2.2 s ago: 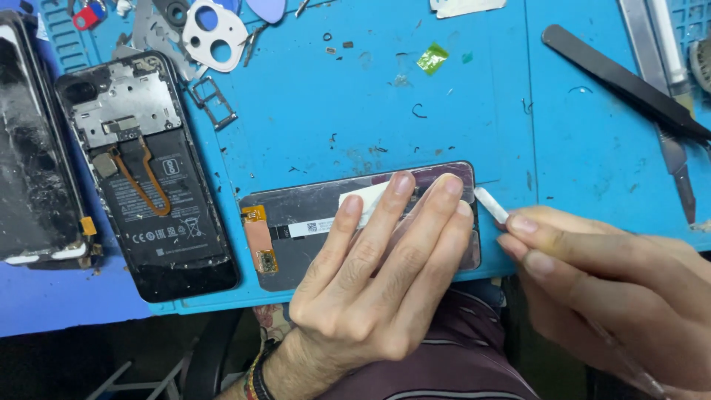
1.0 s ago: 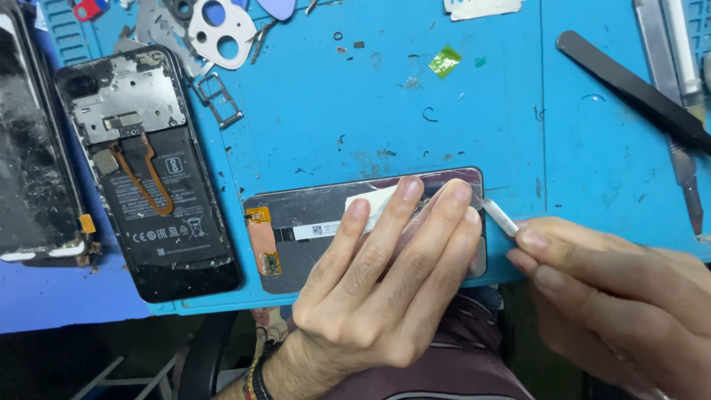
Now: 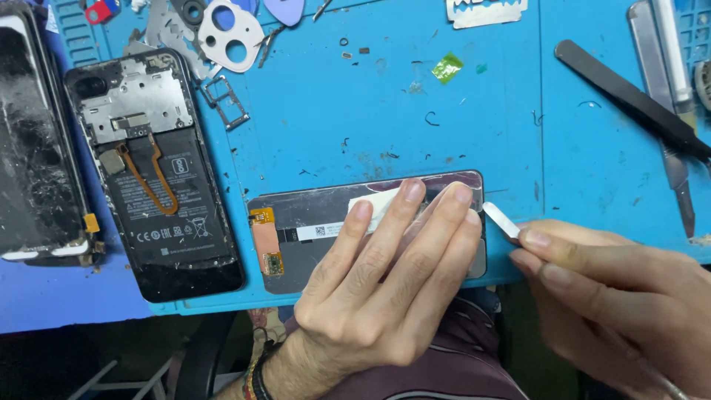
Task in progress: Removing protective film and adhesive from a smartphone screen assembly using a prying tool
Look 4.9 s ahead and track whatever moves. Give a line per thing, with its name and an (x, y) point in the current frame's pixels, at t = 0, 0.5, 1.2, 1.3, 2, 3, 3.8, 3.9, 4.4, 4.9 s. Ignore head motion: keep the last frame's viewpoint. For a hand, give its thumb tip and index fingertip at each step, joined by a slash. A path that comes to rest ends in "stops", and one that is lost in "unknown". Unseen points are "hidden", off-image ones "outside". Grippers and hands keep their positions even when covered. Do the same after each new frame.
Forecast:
smartphone screen assembly with orange flex cable: (367, 231) (365, 231) (368, 232) (366, 232) (365, 233) (361, 234) (360, 237) (350, 241) (348, 206) (371, 210)
flat-tipped metal prying tool: (584, 307) (578, 302) (580, 305) (579, 301) (583, 298) (587, 297) (600, 291) (582, 285) (651, 263) (662, 282)
left hand: (466, 237)/(476, 212) (472, 236)/(476, 212) (473, 239)/(478, 210) (470, 235)/(478, 209) (465, 235)/(475, 210) (459, 234)/(471, 210) (457, 247)/(467, 217) (454, 248)/(463, 218) (439, 228)/(456, 220) (500, 321)/(463, 202)
right hand: (538, 309)/(518, 253) (540, 321)/(530, 255) (530, 311)/(524, 253) (535, 321)/(526, 259) (528, 293)/(534, 247) (542, 293)/(513, 242) (500, 228)/(480, 209) (511, 227)/(538, 248) (571, 208)/(616, 232) (577, 214)/(626, 246)

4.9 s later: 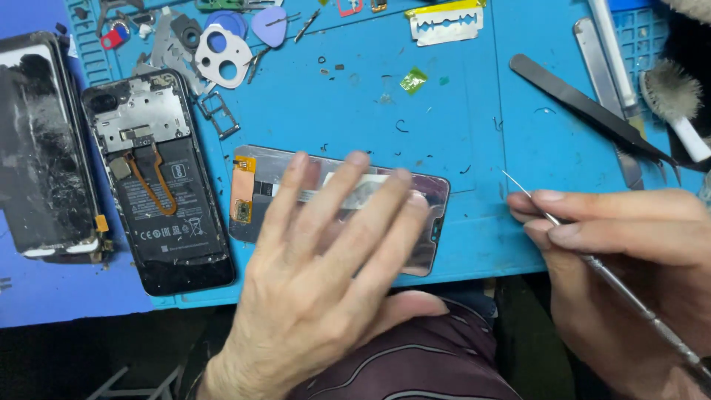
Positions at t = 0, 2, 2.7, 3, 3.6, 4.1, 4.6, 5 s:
smartphone screen assembly with orange flex cable: (338, 209) (398, 227) (387, 247) (377, 249) (350, 255) (346, 247) (343, 250) (338, 248)
flat-tipped metal prying tool: (605, 274) (604, 303) (600, 346) (597, 348) (607, 307) (570, 325) (569, 323) (560, 332)
left hand: (448, 306)/(421, 202) (470, 271)/(477, 275) (489, 277)/(489, 283) (490, 282)/(480, 287) (424, 326)/(439, 304) (424, 305)/(442, 304) (422, 308)/(444, 309) (403, 312)/(431, 306)
right hand: (534, 214)/(573, 242) (581, 351)/(596, 278) (567, 368)/(558, 313) (536, 332)/(547, 305) (572, 264)/(561, 273) (495, 296)/(513, 291) (560, 333)/(507, 290) (525, 373)/(511, 318)

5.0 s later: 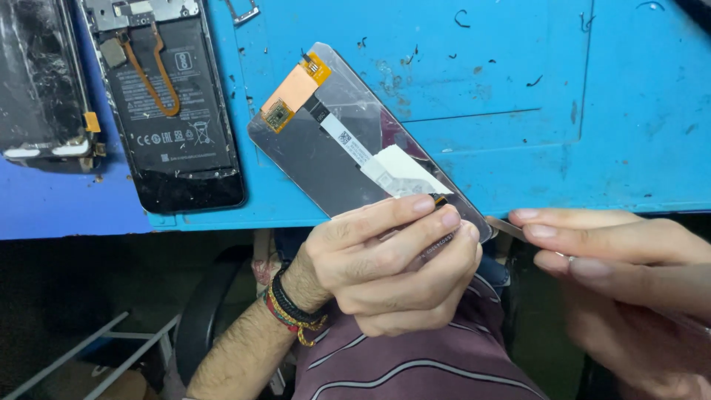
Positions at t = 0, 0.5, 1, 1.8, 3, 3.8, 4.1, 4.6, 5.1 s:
smartphone screen assembly with orange flex cable: (367, 173) (364, 175) (368, 175) (367, 173) (360, 169) (383, 190) (376, 182) (380, 185) (382, 188)
flat-tipped metal prying tool: (622, 287) (618, 291) (627, 293) (624, 276) (595, 235) (625, 296) (606, 287) (598, 285) (597, 284)
left hand: (441, 248)/(469, 248) (445, 251)/(451, 259) (439, 241)/(456, 255) (435, 246)/(455, 257) (440, 253)/(457, 258) (441, 276)/(464, 279) (434, 229)/(448, 224) (430, 224)/(442, 228) (425, 220)/(437, 236)
right hand: (569, 330)/(561, 268) (581, 289)/(535, 250) (565, 281)/(527, 251) (545, 269)/(508, 240) (526, 202)/(497, 210) (535, 265)/(497, 258) (531, 257)/(519, 253) (536, 242)/(498, 223) (543, 270)/(507, 225)

